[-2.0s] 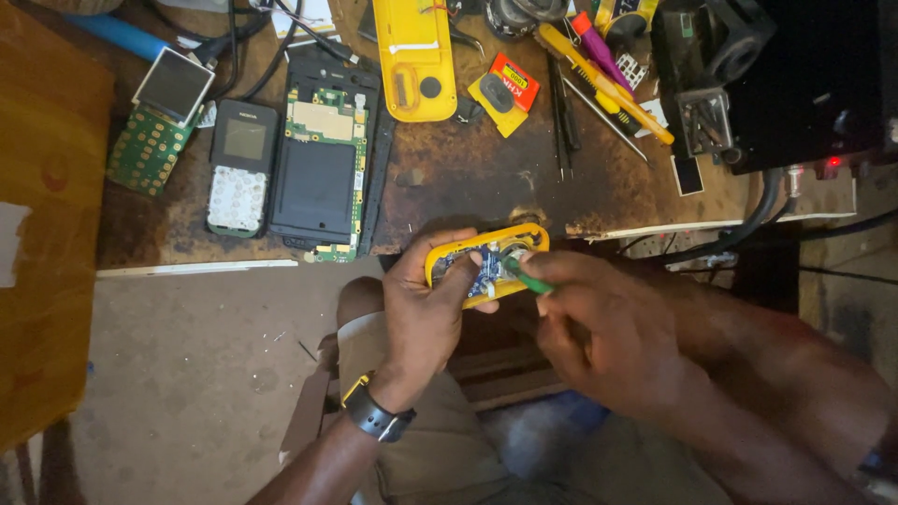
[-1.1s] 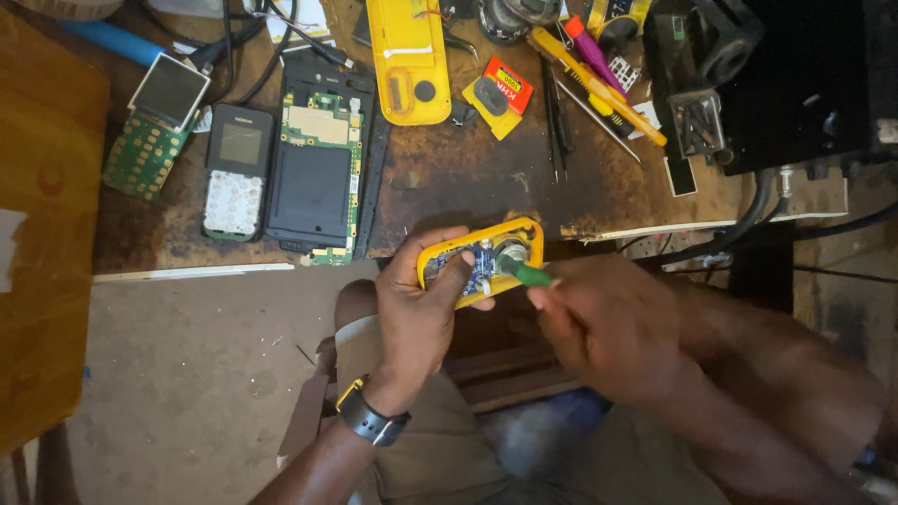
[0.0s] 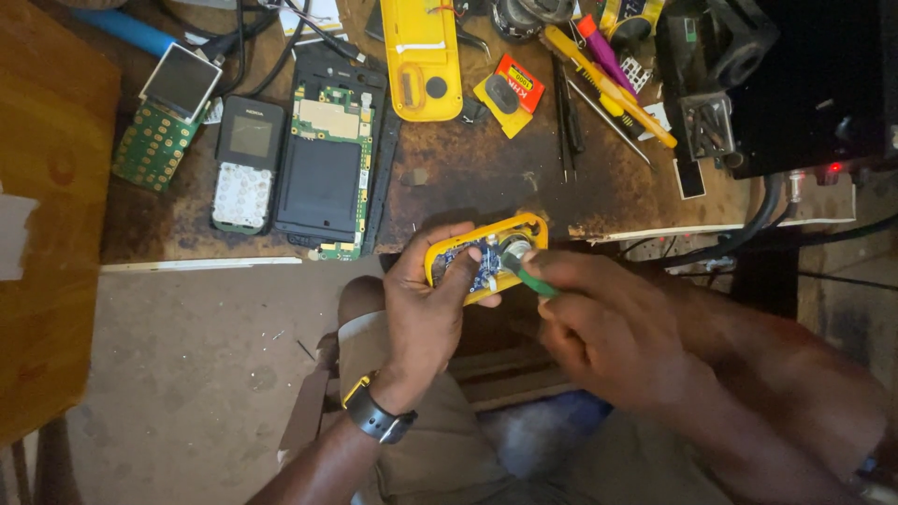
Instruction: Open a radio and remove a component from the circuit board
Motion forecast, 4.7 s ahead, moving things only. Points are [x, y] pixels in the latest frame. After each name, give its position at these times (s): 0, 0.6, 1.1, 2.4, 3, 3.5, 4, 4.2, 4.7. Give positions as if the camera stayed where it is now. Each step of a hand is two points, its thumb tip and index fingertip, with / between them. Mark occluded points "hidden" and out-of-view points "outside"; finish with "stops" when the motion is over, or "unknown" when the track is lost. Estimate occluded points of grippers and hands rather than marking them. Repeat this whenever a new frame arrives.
green-handled screwdriver: [532, 278] [529, 270] [533, 269] [540, 266] [531, 269] [531, 277] [540, 261] stops
right hand: [550, 307]/[552, 310] [549, 297]/[549, 298] [532, 304]/[543, 292] [532, 299]/[546, 270] [524, 305]/[539, 279] [552, 307]/[544, 306] [548, 284]/[570, 265] [541, 303]/[538, 288] [553, 293]/[549, 286]

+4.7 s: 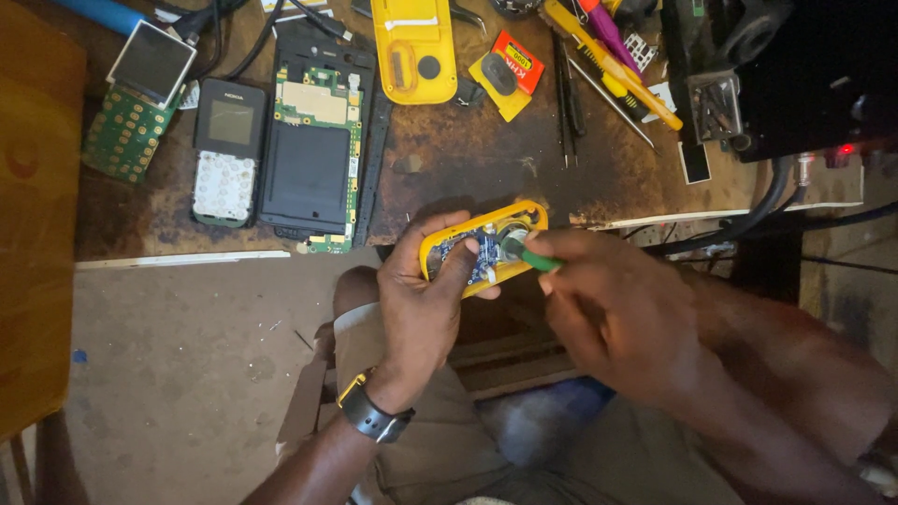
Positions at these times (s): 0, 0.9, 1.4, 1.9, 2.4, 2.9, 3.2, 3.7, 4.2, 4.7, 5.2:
yellow radio with circuit board: [484, 248] [483, 249] [482, 248] [483, 250] [482, 249] [483, 251] [483, 251] [464, 238] [467, 243] [455, 246] [493, 260]
green-handled screwdriver: [536, 260] [534, 263] [537, 260] [535, 263] [533, 264] [534, 261] [536, 256] [553, 272] [536, 281] [549, 280] [536, 297]
left hand: [476, 247]/[467, 217] [473, 245]/[468, 221] [474, 244]/[468, 218] [472, 245]/[467, 218] [472, 243]/[469, 218] [471, 243]/[468, 218] [473, 245]/[468, 218] [454, 261]/[434, 242] [481, 279]/[444, 274] [453, 275]/[434, 265] [488, 297]/[489, 311]
right hand: [552, 287]/[548, 280] [542, 287]/[552, 277] [546, 282]/[569, 269] [536, 285]/[551, 275] [543, 287]/[549, 293] [538, 287]/[544, 284] [544, 280]/[544, 268] [593, 301]/[605, 273] [563, 301]/[532, 276] [552, 299]/[555, 265] [523, 309]/[521, 293]

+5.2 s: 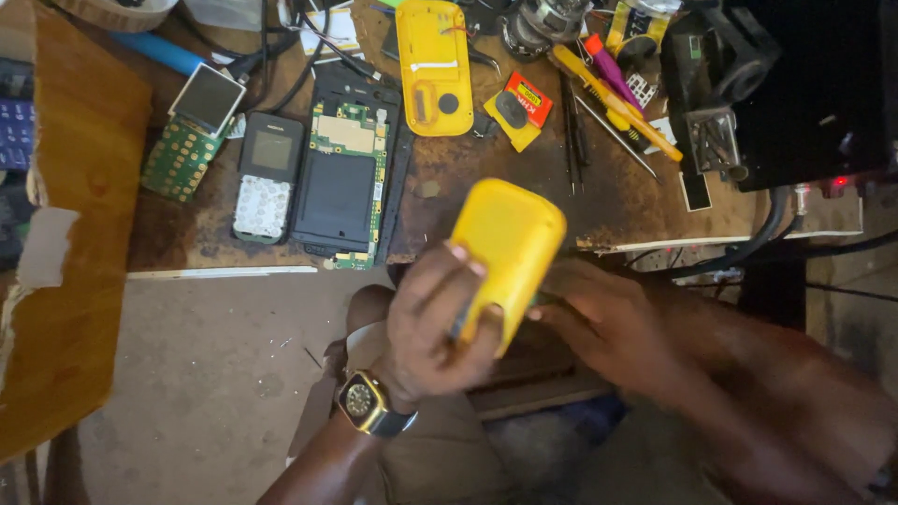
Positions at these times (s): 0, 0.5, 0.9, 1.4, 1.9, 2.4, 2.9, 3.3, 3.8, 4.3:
yellow radio with circuit board: [502, 260] [506, 264] [487, 249] [486, 244] [488, 261] [490, 261] [491, 258] [518, 263] [503, 250] [501, 253]
green-handled screwdriver: [542, 300] [546, 297] [549, 295] [560, 277] [539, 279] [536, 274] [625, 189] [604, 183] [591, 167] [591, 167]
left hand: [498, 294]/[499, 305] [512, 306]/[523, 323] [493, 279]/[486, 280] [483, 260]/[472, 229] [481, 263]/[470, 249] [482, 262]/[475, 251] [486, 261]/[477, 244] [514, 261]/[497, 245] [496, 246]/[476, 238] [499, 247]/[476, 235]
right hand: [529, 309]/[528, 294] [537, 307]/[523, 301] [546, 310]/[543, 287] [591, 309]/[602, 290] [568, 303]/[572, 287] [561, 299]/[567, 282] [640, 216]/[633, 206] [636, 206]/[649, 180] outside outside

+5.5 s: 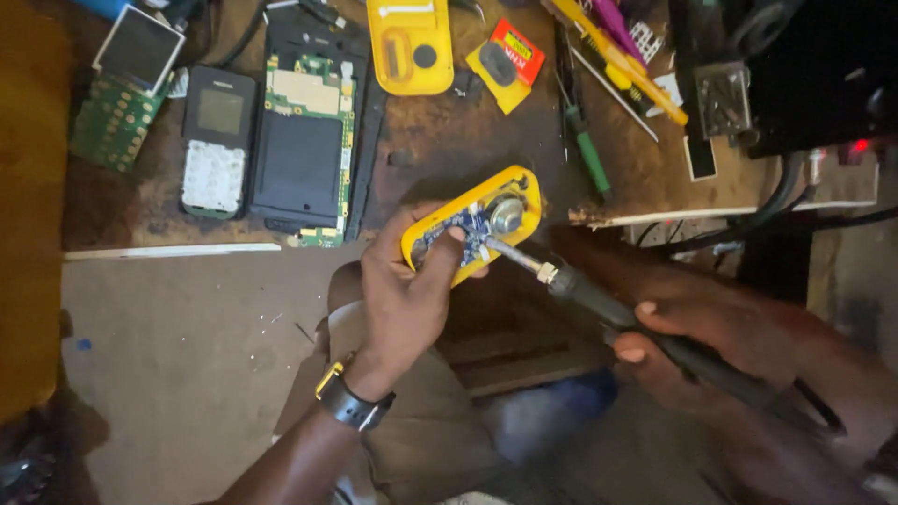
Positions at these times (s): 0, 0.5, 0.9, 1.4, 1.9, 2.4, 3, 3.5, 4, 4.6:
black soldering iron: [631, 320] [630, 303] [633, 302] [639, 299] stops
right hand: [630, 347]/[641, 303] [613, 312]/[640, 285] [626, 316]/[636, 281] [616, 310]/[644, 281] [614, 309]/[639, 284] stops

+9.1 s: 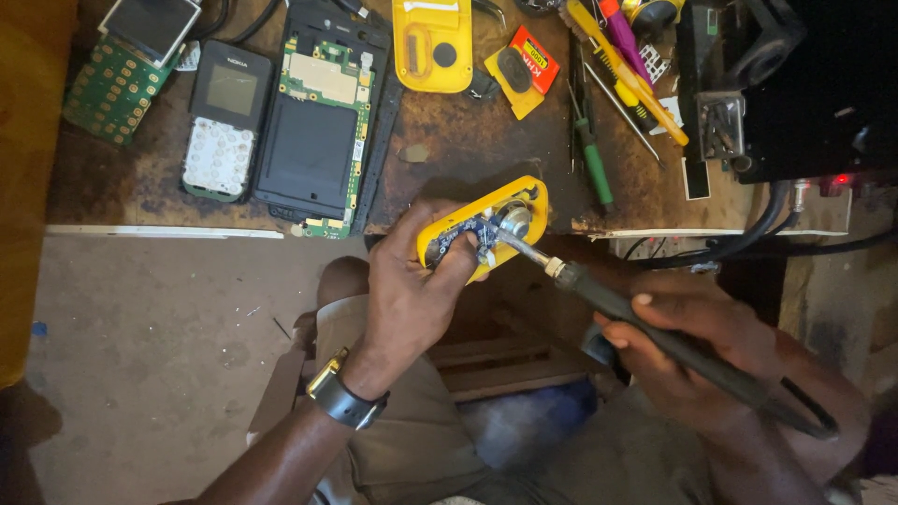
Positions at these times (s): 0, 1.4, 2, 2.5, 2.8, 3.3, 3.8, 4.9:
black soldering iron: [641, 321] [642, 321] [643, 321] [643, 319] [642, 321] [633, 321] [638, 312] [798, 261]
right hand: [606, 330]/[634, 303] [608, 334]/[639, 304] [605, 331]/[640, 304] [608, 330]/[646, 301] [605, 333]/[631, 298] [602, 329]/[630, 302] [616, 331]/[633, 302] [865, 285]/outside

